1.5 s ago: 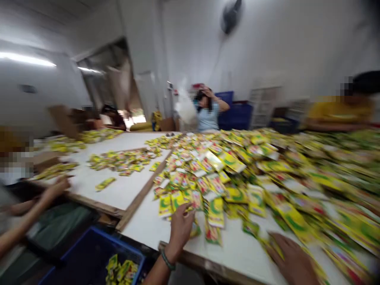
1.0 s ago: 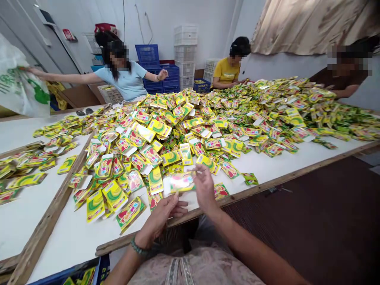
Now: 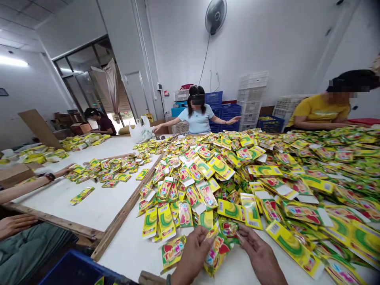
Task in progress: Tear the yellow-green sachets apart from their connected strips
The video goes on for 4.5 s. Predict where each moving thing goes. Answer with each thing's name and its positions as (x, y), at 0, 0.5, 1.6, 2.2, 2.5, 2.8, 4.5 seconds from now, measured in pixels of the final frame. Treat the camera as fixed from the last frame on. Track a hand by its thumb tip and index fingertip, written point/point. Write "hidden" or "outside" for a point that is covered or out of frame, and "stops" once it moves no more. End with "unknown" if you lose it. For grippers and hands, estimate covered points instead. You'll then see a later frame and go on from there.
yellow-green printed packet: (216, 253) (234, 277) (231, 279) (223, 277) (221, 281) (219, 279) (138, 204)
small green sachet: (229, 230) (237, 257) hidden hidden hidden hidden hidden
small yellow sachet: hidden hidden (241, 265) (229, 256) (228, 261) (227, 259) hidden
left hand: (214, 240)/(213, 243) (228, 260)/(224, 248) (225, 264)/(226, 254) (225, 265)/(221, 250) (218, 265)/(218, 253) (220, 267)/(219, 252) (179, 215)/(173, 204)
right hand: (241, 237)/(238, 228) (248, 249)/(245, 248) (242, 260)/(237, 257) (237, 256)/(233, 247) (234, 263)/(236, 251) (231, 263)/(234, 250) (240, 222)/(234, 203)

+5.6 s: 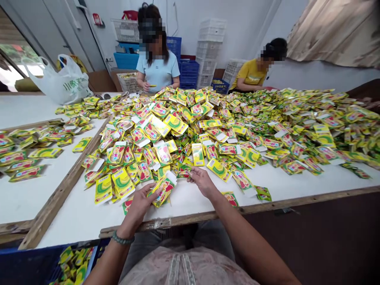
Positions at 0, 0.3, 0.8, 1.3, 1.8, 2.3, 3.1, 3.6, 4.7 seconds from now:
yellow-green printed packet: (163, 190) (159, 195) (164, 196) (168, 200) (169, 202) (171, 205) (166, 202) stops
small green sachet: (186, 173) (194, 182) (189, 197) (194, 204) (183, 185) (180, 188) hidden hidden hidden
small yellow sachet: hidden hidden hidden hidden hidden hidden (181, 183) (184, 191) (181, 189)
left hand: (163, 190)/(162, 183) (160, 193)/(159, 188) (164, 193)/(162, 189) (168, 199)/(165, 192) (168, 199)/(168, 191) (174, 203)/(175, 189) (168, 195)/(168, 184) (169, 200)/(172, 188) (171, 199)/(172, 187)
right hand: (188, 171)/(186, 172) (196, 180)/(198, 180) (186, 193)/(188, 188) (194, 208)/(194, 200) (184, 187)/(189, 187) (182, 187)/(184, 189) (181, 182)/(181, 179) (185, 186)/(180, 187) (184, 190)/(177, 182)

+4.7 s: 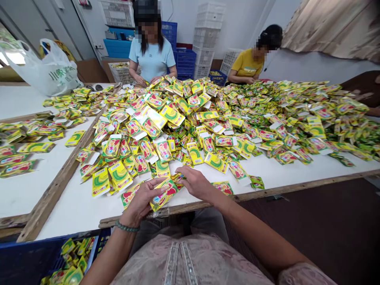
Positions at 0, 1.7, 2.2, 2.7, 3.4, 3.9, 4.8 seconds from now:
yellow-green printed packet: (217, 162) (217, 162) (182, 183) (186, 184) (184, 186) (178, 186) (176, 190)
small yellow sachet: hidden hidden (218, 162) (209, 166) (195, 172) (188, 173) hidden
small green sachet: hidden hidden hidden hidden (210, 159) (201, 165) (185, 176)
right hand: (181, 181)/(174, 173) (184, 170)/(188, 155) (186, 188)/(186, 173) (209, 165)/(209, 159) (206, 163)/(205, 157) (203, 166)/(200, 164) (188, 176)/(189, 177)

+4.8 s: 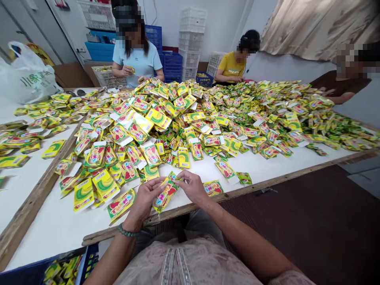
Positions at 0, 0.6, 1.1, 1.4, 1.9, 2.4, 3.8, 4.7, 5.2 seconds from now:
yellow-green printed packet: (166, 195) (151, 202) hidden hidden hidden hidden hidden hidden hidden
yellow-green printed packet: (184, 158) (184, 158) (185, 158) (168, 177) (155, 187) (156, 189) (162, 195) (142, 207) hidden
small yellow sachet: hidden hidden hidden (178, 161) (181, 164) (176, 162) (168, 178) hidden hidden
left hand: (166, 185)/(166, 178) (155, 188)/(156, 180) (114, 176)/(111, 171) (171, 175)/(176, 174) (158, 183)/(155, 178) (157, 185)/(156, 178) (163, 190)/(164, 182) (147, 192)/(147, 185) unknown
right hand: (177, 179)/(178, 179) (157, 193)/(157, 186) (183, 163)/(185, 154) (182, 177)/(175, 175) (178, 165)/(184, 164) (175, 165)/(179, 163) (172, 177)/(171, 178) (141, 200)/(142, 199) (191, 150)/(200, 142)

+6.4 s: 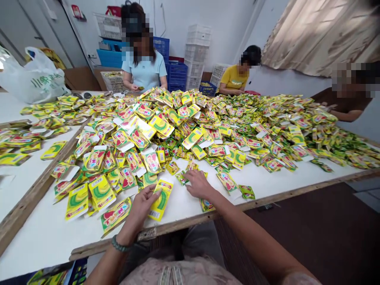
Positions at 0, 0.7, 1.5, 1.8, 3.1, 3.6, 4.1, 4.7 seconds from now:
yellow-green printed packet: (160, 199) (152, 201) (167, 201) (170, 206) (164, 207) (165, 207) (160, 213) (162, 211)
small green sachet: (182, 177) (174, 183) (179, 184) (180, 191) hidden hidden hidden hidden
small yellow sachet: hidden (192, 172) (192, 172) (192, 172) (176, 192) (179, 191) (175, 197) (173, 194)
left hand: (163, 191)/(161, 185) (155, 192)/(152, 185) (169, 199)/(171, 189) (174, 201)/(172, 188) (170, 201)/(172, 190) (168, 203)/(171, 192) (168, 209)/(172, 199) (169, 206)/(171, 196)
right hand: (189, 184)/(184, 174) (175, 180)/(175, 179) (176, 182)/(178, 184) (177, 189)/(180, 193) (178, 185)/(174, 189) (176, 192)/(173, 184) (176, 197)/(174, 181) (176, 199)/(176, 185)

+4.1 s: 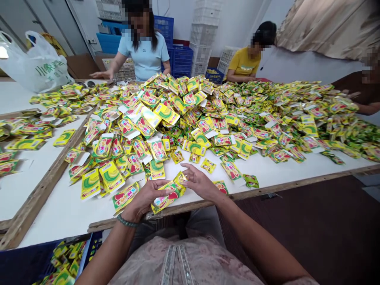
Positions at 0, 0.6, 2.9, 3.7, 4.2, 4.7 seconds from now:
yellow-green printed packet: hidden hidden (165, 172) (166, 185) (163, 188) (158, 186)
small green sachet: hidden hidden hidden (177, 170) (172, 174) (166, 173)
small yellow sachet: hidden hidden hidden (193, 158) (186, 160) (179, 162)
left hand: (173, 192)/(177, 184) (174, 190)/(176, 181) (167, 168)/(163, 162) (167, 179)/(168, 172) (165, 180)/(165, 175) (159, 180)/(158, 171)
right hand: (181, 182)/(179, 168) (181, 184)/(181, 171) (181, 147)/(177, 138) (179, 173)/(186, 175) (178, 164)/(177, 162) (179, 162)/(176, 154)

